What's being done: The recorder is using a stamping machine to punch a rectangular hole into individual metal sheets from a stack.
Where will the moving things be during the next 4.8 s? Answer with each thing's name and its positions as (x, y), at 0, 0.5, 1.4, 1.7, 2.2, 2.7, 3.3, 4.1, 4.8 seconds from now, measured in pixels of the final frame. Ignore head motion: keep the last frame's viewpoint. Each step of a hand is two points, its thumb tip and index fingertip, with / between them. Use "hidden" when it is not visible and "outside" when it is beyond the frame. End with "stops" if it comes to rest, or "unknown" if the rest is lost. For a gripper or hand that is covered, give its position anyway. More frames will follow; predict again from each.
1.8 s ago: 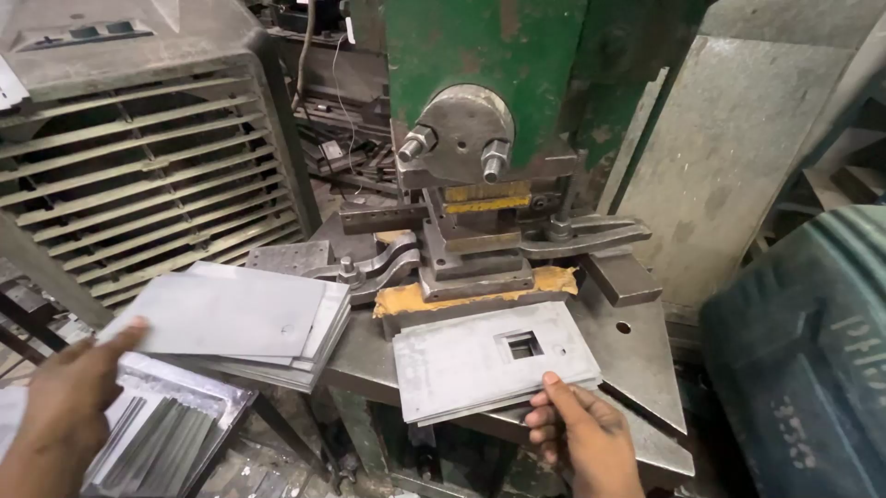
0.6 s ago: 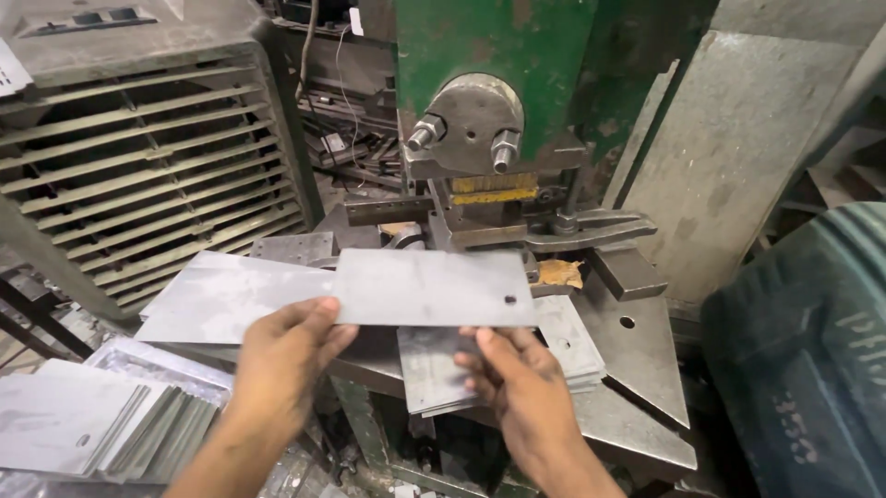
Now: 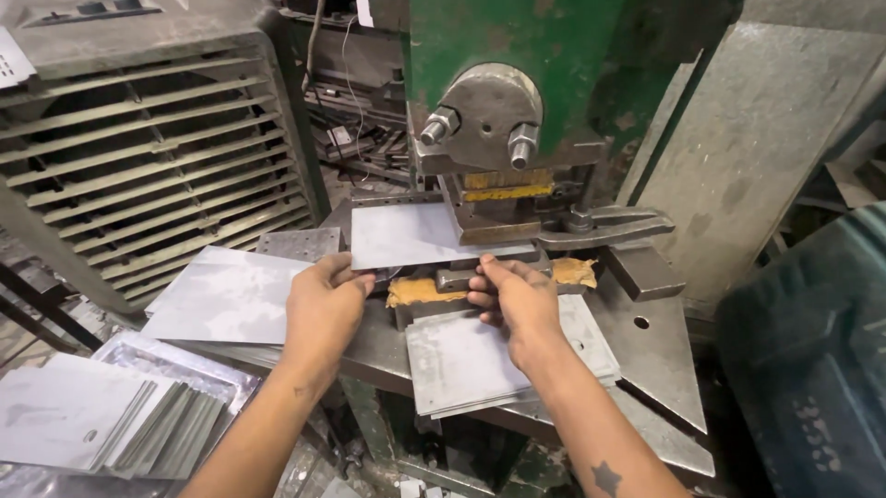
grey metal sheet: (436, 234) (449, 237) (452, 235) (452, 235) (486, 293) (502, 355) stops
grey metal sheet: (241, 297) (241, 297) (241, 297) (241, 297) (241, 297) (256, 297) (331, 280) (447, 239) (453, 241)
left hand: (363, 281)/(352, 257) (352, 294)/(364, 258) (355, 289)/(362, 252) (356, 292)/(364, 258) (337, 286)/(358, 279) (219, 299)/(181, 275) (211, 283)/(221, 299) (369, 280)/(360, 259) (332, 305)/(363, 262)
right hand: (488, 257)/(483, 270) (502, 260)/(500, 275) (503, 259)/(500, 274) (507, 257)/(500, 275) (554, 320)/(549, 324) (562, 381)/(554, 409) (510, 376)/(500, 393) (490, 259)/(486, 274) (494, 260)/(492, 275)

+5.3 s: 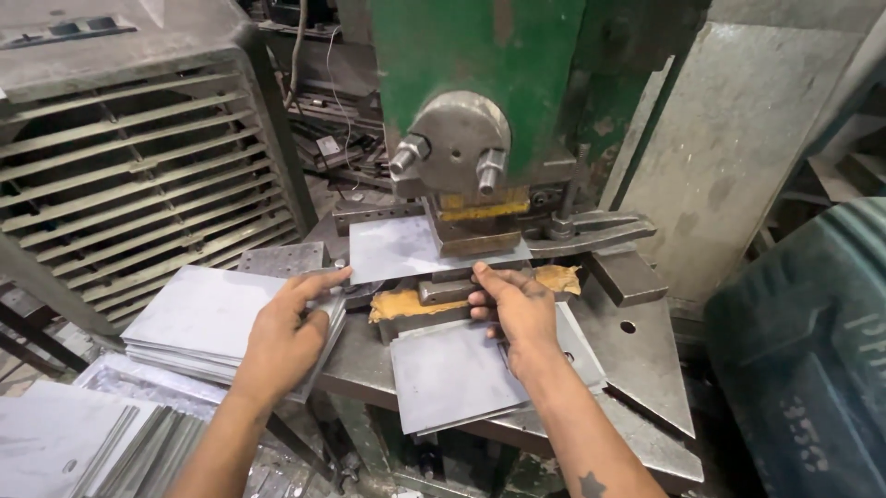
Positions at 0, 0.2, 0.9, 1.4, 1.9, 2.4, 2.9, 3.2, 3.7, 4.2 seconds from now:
grey metal sheet: (435, 248) (433, 245) (433, 253) (481, 365) stops
grey metal sheet: (221, 313) (221, 313) (221, 313) (221, 313) (235, 309) (234, 302) (219, 311) (228, 309) (145, 325) (412, 302)
left hand: (315, 318)/(345, 272) (317, 315)/(344, 270) (319, 322)/(348, 274) (305, 292)/(313, 257) (147, 328)/(122, 336) (149, 342)/(139, 362) (96, 363)/(123, 387) (123, 355)/(136, 369) (26, 389)/(30, 370) (302, 313)/(309, 320)
right hand: (480, 265)/(478, 279) (479, 264)/(478, 280) (490, 266)/(483, 271) (543, 382)/(535, 394) (527, 373)/(522, 406) (526, 383)/(519, 417) (513, 385)/(505, 415) (508, 386)/(503, 416) (511, 389)/(504, 416) (468, 350)/(463, 354)

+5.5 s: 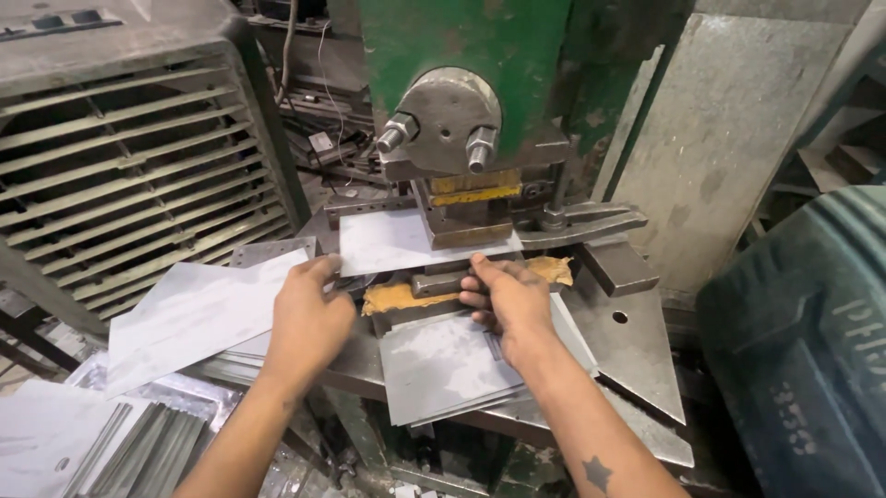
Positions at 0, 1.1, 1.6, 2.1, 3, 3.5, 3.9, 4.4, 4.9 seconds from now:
grey metal sheet: (426, 239) (431, 239) (431, 239) (432, 238) (432, 235) (450, 252) (493, 353) (488, 359) (488, 359)
grey metal sheet: (210, 313) (210, 313) (210, 313) (210, 313) (210, 313) (210, 313) (210, 313) (228, 301) (385, 293)
left hand: (337, 293)/(333, 257) (342, 313)/(343, 253) (343, 314)/(342, 254) (340, 315)/(342, 255) (337, 313)/(345, 255) (327, 312)/(352, 279) (316, 298)/(326, 259) (134, 348)/(146, 356) (276, 311)/(289, 316)
right hand: (477, 257)/(478, 272) (484, 257)/(488, 271) (484, 256)/(487, 273) (485, 257)/(488, 271) (488, 254)/(487, 269) (499, 253)/(491, 259) (540, 366)/(533, 380) (533, 377)/(524, 400) (483, 360)/(475, 351)

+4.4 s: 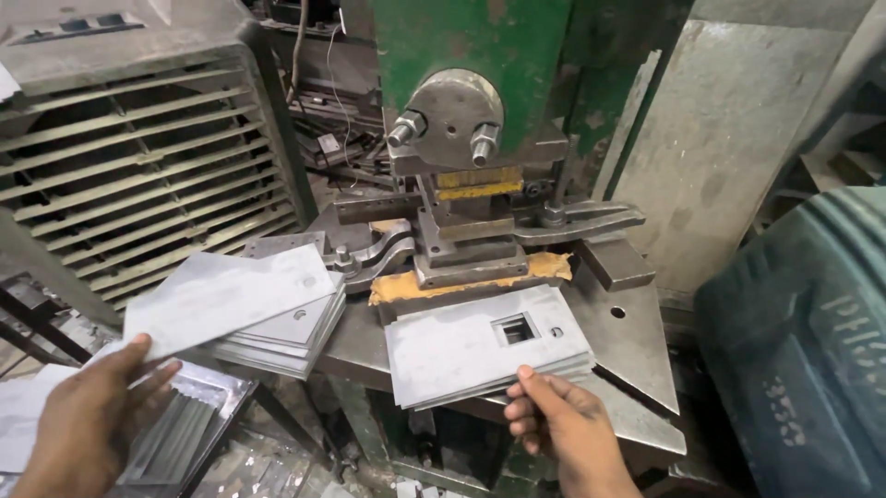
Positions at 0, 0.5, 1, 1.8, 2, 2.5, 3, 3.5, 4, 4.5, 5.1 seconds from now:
grey metal sheet: (230, 299) (381, 290) (429, 244) (430, 240) (428, 242) (433, 242) (431, 241) (430, 241) (430, 238) (432, 239) (480, 319)
left hand: (138, 344)/(150, 352) (275, 307)/(288, 314) (339, 279)/(340, 270) (360, 287)/(347, 264) (365, 299)/(344, 265) (334, 294)/(348, 265) (319, 306)/(343, 261) (328, 308)/(343, 260) (329, 307)/(343, 257) (337, 314)/(348, 271) (333, 303)/(326, 249)
right hand: (525, 374)/(516, 396) (474, 355)/(468, 347) (468, 266)/(469, 277) (477, 259)/(472, 271) (476, 258)/(471, 272) (479, 259)/(474, 272) (478, 259)/(471, 273) (479, 259)/(471, 272) (478, 259)/(472, 272) (482, 251)/(474, 273) (523, 358)/(514, 362)

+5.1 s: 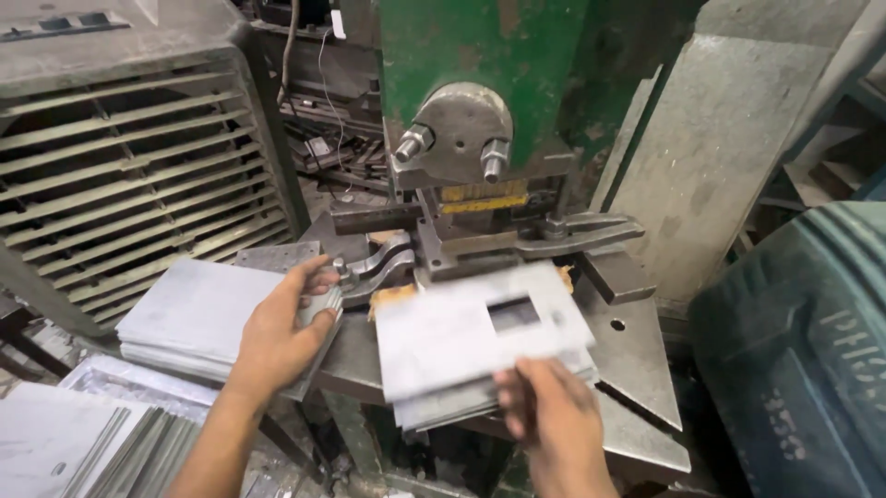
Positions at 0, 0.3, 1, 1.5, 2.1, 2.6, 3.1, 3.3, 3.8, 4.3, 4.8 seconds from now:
grey metal sheet: (482, 329) (486, 360) stops
grey metal sheet: (217, 311) (223, 309) (171, 282) (424, 294) (424, 251) (430, 251) stops
left hand: (329, 313)/(322, 257) (253, 284)/(233, 257) (21, 263)/(62, 272) (317, 308)/(328, 306) (345, 291)/(334, 268) (328, 304)/(338, 264) (310, 315)/(340, 266) (312, 313)/(338, 264) stops
right hand: (523, 368)/(513, 372) (524, 374)/(516, 403) (509, 397)/(498, 422) (467, 344)/(457, 344) (462, 267)/(461, 285) (469, 267)/(472, 283) stops

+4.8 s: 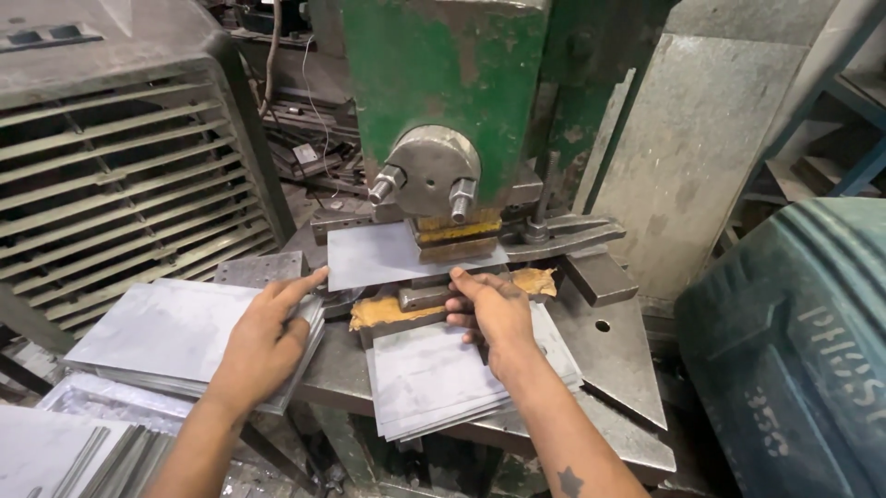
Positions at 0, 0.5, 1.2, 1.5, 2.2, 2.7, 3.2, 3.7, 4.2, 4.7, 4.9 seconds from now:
grey metal sheet: (414, 255) (416, 260) (465, 373) stops
grey metal sheet: (173, 331) (173, 331) (192, 330) (178, 328) (386, 290) (405, 254) (412, 256) (414, 254) (414, 254) (416, 253) (413, 243)
left hand: (298, 322)/(322, 268) (298, 328)/(327, 279) (195, 307)/(135, 277) (82, 334)/(59, 337) (276, 303)/(287, 303) (345, 299)/(319, 273) (320, 314)/(324, 270) (305, 314)/(326, 267) stops
right hand: (457, 270)/(457, 290) (466, 269)/(459, 274) (512, 386)/(512, 416) (499, 394)/(495, 424) (437, 345)/(435, 333) (457, 271)/(456, 283) (463, 268)/(462, 283) (466, 267)/(462, 284) stops

